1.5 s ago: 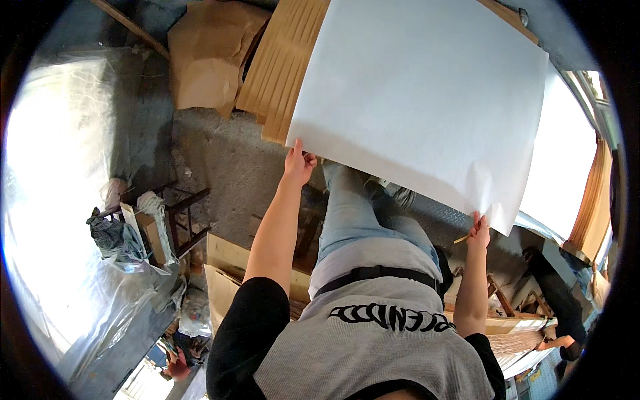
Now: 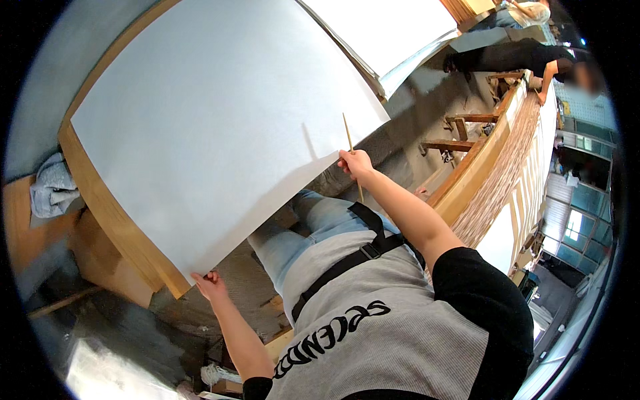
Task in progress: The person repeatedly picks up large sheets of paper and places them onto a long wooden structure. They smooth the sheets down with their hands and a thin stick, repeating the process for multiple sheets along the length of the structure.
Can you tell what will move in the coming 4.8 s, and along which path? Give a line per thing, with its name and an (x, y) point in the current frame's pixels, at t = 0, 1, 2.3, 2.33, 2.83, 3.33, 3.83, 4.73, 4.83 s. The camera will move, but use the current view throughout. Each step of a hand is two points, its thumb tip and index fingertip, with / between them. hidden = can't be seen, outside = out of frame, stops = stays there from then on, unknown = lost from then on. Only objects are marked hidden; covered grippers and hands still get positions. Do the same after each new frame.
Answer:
large white paper sheet with brown backing sheets: (215, 125) (227, 110) (519, 373) (517, 374) (480, 319) (479, 300) (485, 287) stops
thin wooden stick: (353, 158) (337, 161) hidden hidden (366, 329) (358, 321) (358, 328) (349, 324) (353, 324)
left hand: (190, 273)/(199, 270) (142, 259)/(152, 251) (587, 299)/(587, 296) (579, 290)/(577, 287) (477, 242)/(471, 237) (475, 234)/(470, 234) (486, 220)/(481, 218) (483, 206)/(478, 205) (482, 206)/(478, 205)
right hand: (340, 153)/(341, 162) (328, 156)/(324, 168) outside outside (372, 340)/(370, 333) (366, 328)/(362, 323) stops

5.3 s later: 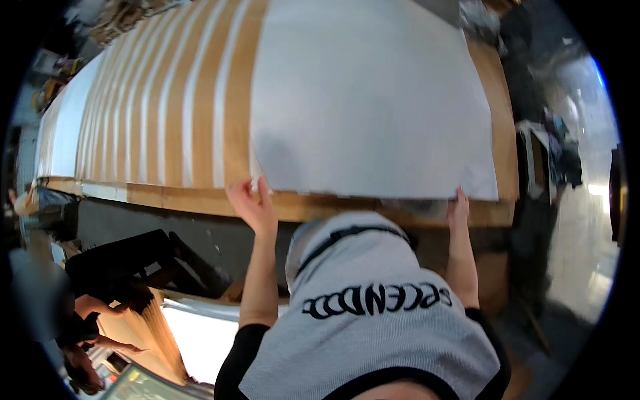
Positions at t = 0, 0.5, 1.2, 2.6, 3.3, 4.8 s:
large white paper sheet with brown backing sheets: (370, 100) (399, 113) (467, 118) (461, 293) stops
thin wooden stick: (460, 198) (457, 198) (459, 197) (403, 276) (430, 325) (413, 315)
left hand: (261, 180)/(254, 184) (314, 193)/(314, 188) (306, 192)/(308, 183) (411, 318)/(410, 316) (480, 260)/(479, 260) (456, 314)/(457, 310)
right hand: (460, 189)/(457, 184) (455, 186)/(451, 187) (458, 188)/(448, 194) (407, 271)/(403, 272) (430, 327)/(427, 325) (416, 315)/(414, 312)

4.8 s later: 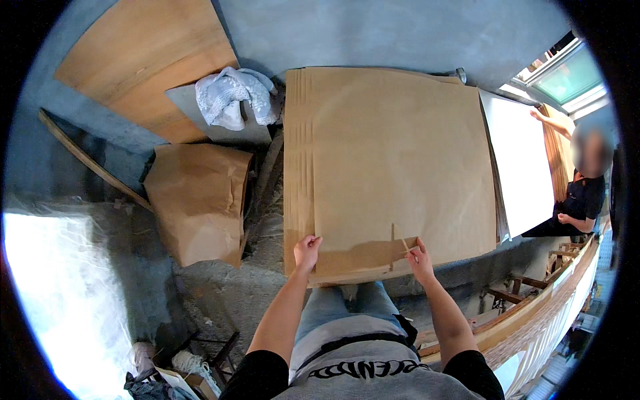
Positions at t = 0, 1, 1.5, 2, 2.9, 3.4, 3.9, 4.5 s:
thin wooden stick: (410, 253) (349, 214) (345, 221) (342, 234) (412, 275) (450, 259) (456, 252) (463, 241)
bunch of large brown paper sheets: (395, 170) (400, 172) (399, 174) (396, 186) (374, 186) (371, 170) (365, 178) (372, 186)
left hand: (321, 238)/(316, 240) (297, 269)/(298, 265) (296, 260)/(298, 257) (301, 247)/(301, 242) (366, 263)/(366, 262) (340, 260)/(338, 263) (332, 258)/(334, 258) (349, 255)/(352, 257)
right hand: (409, 255)/(408, 255) (346, 215)/(337, 205) (341, 221)/(336, 215) (340, 234)/(330, 227) (399, 280)/(392, 283) (442, 256)/(442, 264) (451, 243)/(452, 244) (459, 233)/(458, 242)

